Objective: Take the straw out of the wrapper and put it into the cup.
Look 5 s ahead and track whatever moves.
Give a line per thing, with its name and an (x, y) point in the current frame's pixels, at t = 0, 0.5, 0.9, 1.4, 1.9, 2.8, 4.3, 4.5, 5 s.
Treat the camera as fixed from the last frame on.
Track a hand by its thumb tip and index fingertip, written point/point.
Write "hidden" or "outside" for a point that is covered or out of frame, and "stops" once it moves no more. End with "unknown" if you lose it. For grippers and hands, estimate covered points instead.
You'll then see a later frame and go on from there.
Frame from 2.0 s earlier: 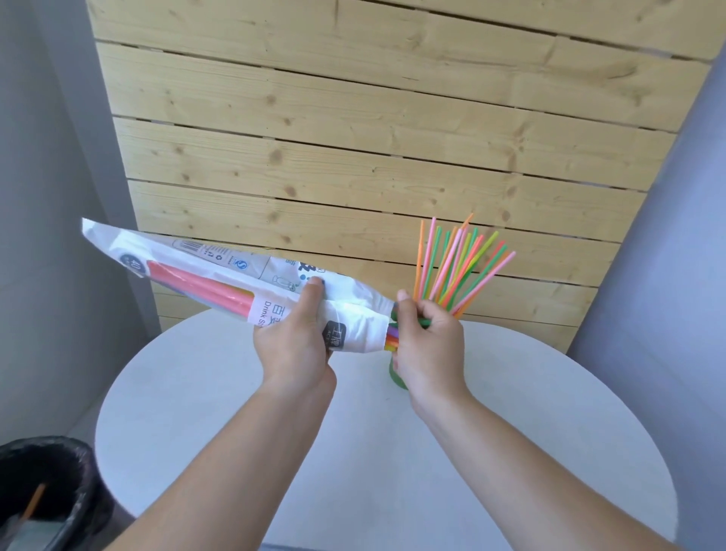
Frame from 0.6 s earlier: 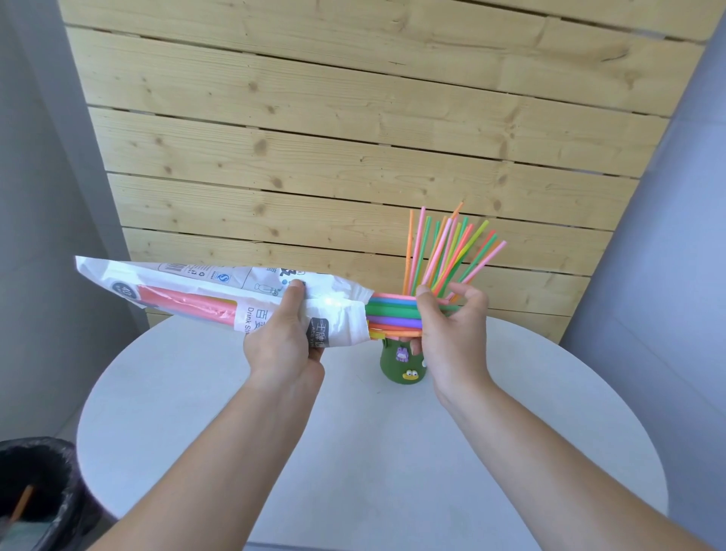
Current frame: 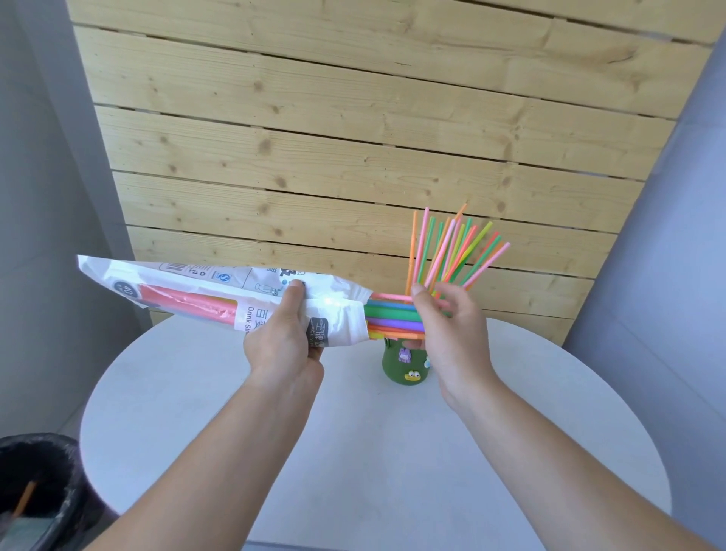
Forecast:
white plastic straw wrapper: (233, 299) (221, 298) (222, 299) (224, 304) (233, 306) (225, 311) stops
bunch of green, blue, orange and pink straws: (395, 316) (395, 309) (394, 312) (408, 301) (429, 299) (487, 292) (490, 288) stops
left hand: (307, 281)/(296, 289) (298, 276)/(287, 288) (297, 278)/(286, 289) (296, 283)/(286, 291) (300, 284)/(289, 294) (289, 284)/(278, 292) stops
right hand: (415, 284)/(424, 285) (432, 276)/(432, 309) (425, 281)/(427, 300) (452, 264)/(455, 284) (474, 263)/(478, 281) (543, 259)/(548, 274) (523, 238)/(540, 252) (526, 235)/(543, 250) (522, 231)/(544, 246)

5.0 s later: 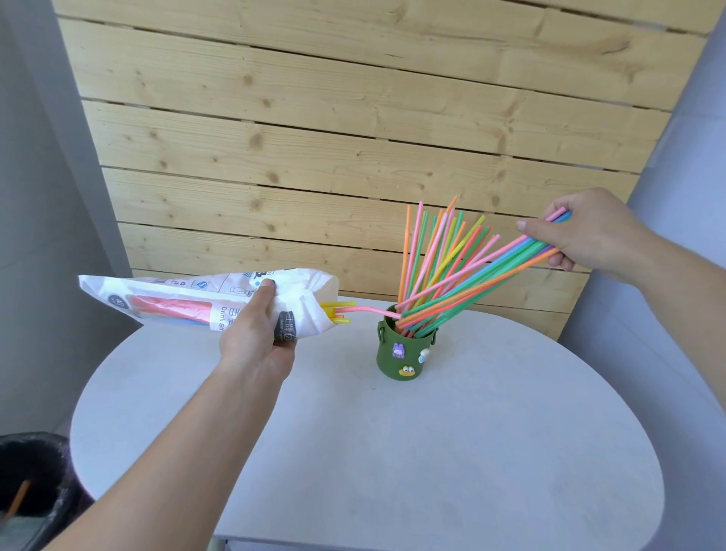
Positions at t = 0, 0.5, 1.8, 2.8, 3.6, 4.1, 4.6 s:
white plastic straw wrapper: (216, 302) (212, 302) (217, 301) (216, 302) (209, 298) (216, 225) (217, 263)
bunch of green, blue, orange and pink straws: (479, 275) (454, 267) (416, 282) stops
bunch of yellow and purple straws: (338, 311) (336, 310) (339, 312) (338, 315) (335, 310) (348, 351) (360, 334)
left hand: (278, 277)/(271, 283) (276, 277)/(268, 284) (280, 277)/(274, 284) (280, 279)/(273, 286) (274, 273)/(269, 279) (300, 253)/(292, 253) (290, 269)/(285, 276)
right hand: (516, 224)/(537, 239) (480, 209)/(503, 218) (426, 234)/(450, 223) (439, 226)/(465, 207) (431, 227)/(423, 236) (368, 313)/(342, 336) (372, 323)/(373, 337)

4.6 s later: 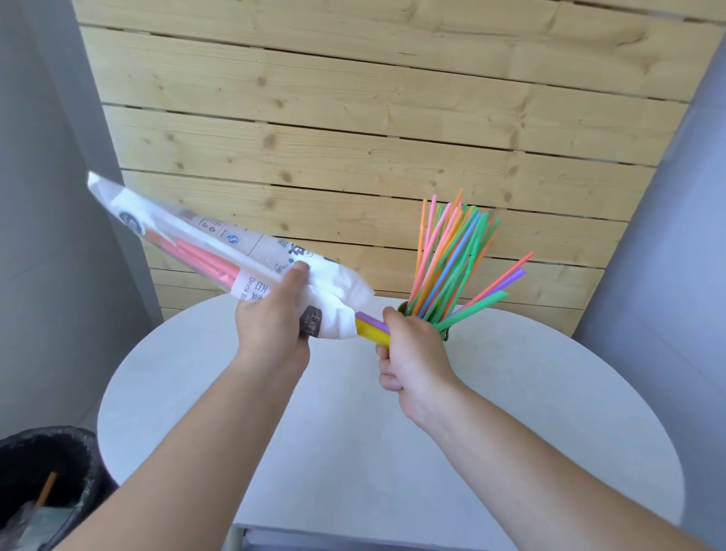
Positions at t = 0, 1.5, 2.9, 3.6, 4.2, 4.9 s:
white plastic straw wrapper: (236, 260) (224, 302) (230, 299) stops
bunch of yellow and purple straws: (374, 329) (422, 258) (501, 260) (478, 269) (448, 273) (443, 278)
left hand: (305, 266)/(301, 273) (284, 277)/(282, 279) (290, 278)/(285, 281) stops
right hand: (387, 319)/(387, 333) (472, 204)/(479, 225) (539, 206)/(554, 218) (484, 224)/(506, 238) (440, 232)/(473, 237) (433, 236)/(451, 220)

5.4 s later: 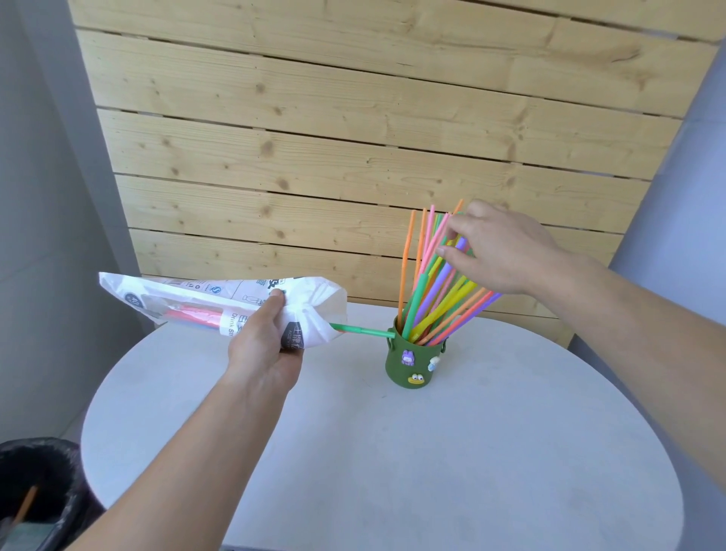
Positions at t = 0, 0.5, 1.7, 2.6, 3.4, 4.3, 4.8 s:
white plastic straw wrapper: (226, 307) (225, 306) (290, 223) (291, 235) (260, 236) (296, 230) (260, 235)
bunch of mostly pink straws: (196, 315) (194, 315) (275, 237) (285, 253) (382, 366) (372, 384) (379, 362)
left hand: (290, 291)/(287, 295) (289, 289)/(286, 292) (342, 257)/(341, 250) (337, 247)/(348, 252) (337, 265)/(320, 257) (342, 267)/(319, 259) (315, 256)/(301, 253)
right hand: (437, 246)/(450, 238) (449, 245)/(467, 217) (387, 324)/(350, 328) (384, 330)/(345, 347) (386, 334)/(362, 353) (369, 365)/(354, 376) (369, 338)/(359, 346)

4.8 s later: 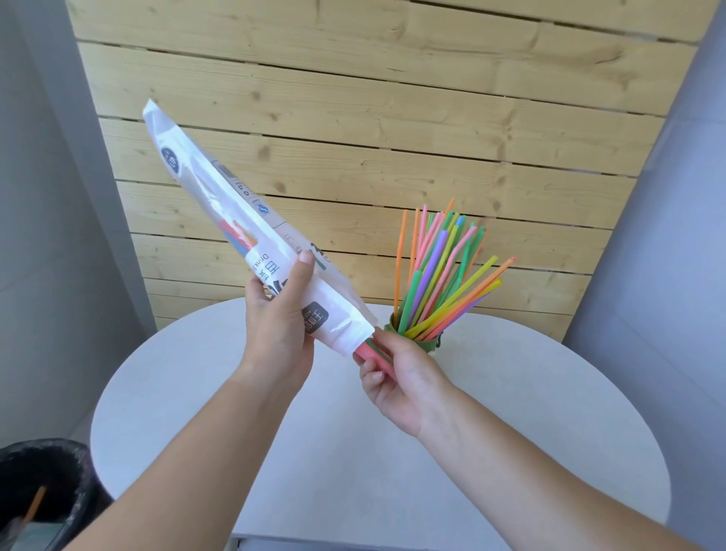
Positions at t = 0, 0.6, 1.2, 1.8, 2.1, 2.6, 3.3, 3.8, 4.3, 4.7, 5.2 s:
white plastic straw wrapper: (259, 236) (237, 239) (208, 260) (202, 285) (213, 286) (220, 284) (219, 282) (225, 285) stops
bunch of mostly pink straws: (375, 356) (376, 347) (378, 319) (459, 261) (489, 249) (522, 233) (448, 255) (435, 274) (433, 282) stops
left hand: (312, 255)/(299, 253) (303, 251)/(288, 256) (267, 248)/(274, 260) (248, 259)/(257, 266) (255, 260)/(265, 267) (263, 260)/(273, 264) (260, 261)/(273, 265) (265, 263)/(278, 268) stops
right hand: (365, 333)/(356, 342) (375, 328)/(376, 336) (412, 293)/(414, 314) (517, 214)/(527, 239) (540, 198)/(555, 220) (564, 163)/(580, 179) (451, 206)/(476, 209) (428, 233)/(449, 233) (421, 242)/(446, 237) (415, 252)/(439, 252) (423, 265)/(438, 239)

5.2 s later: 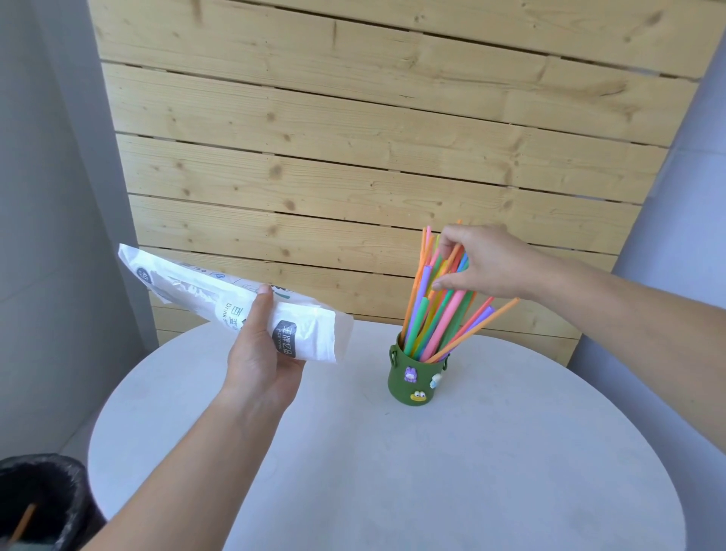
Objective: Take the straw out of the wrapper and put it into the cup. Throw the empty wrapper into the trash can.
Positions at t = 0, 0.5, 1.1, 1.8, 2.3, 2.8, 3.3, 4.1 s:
white plastic straw wrapper: (234, 303) (236, 304) (246, 306) (270, 322) (303, 325) (140, 437) outside outside
left hand: (275, 283)/(285, 287) (276, 283)/(287, 286) (277, 281)/(296, 286) (305, 289)/(353, 308) (299, 322)/(247, 354) (224, 344)/(224, 346) outside outside
right hand: (431, 287)/(447, 262) (427, 269)/(436, 267) (431, 259)/(435, 221) (355, 330)/(354, 346) (400, 314)/(422, 356) (245, 354)/(259, 382) (34, 436)/(76, 463) (35, 392)/(45, 410)

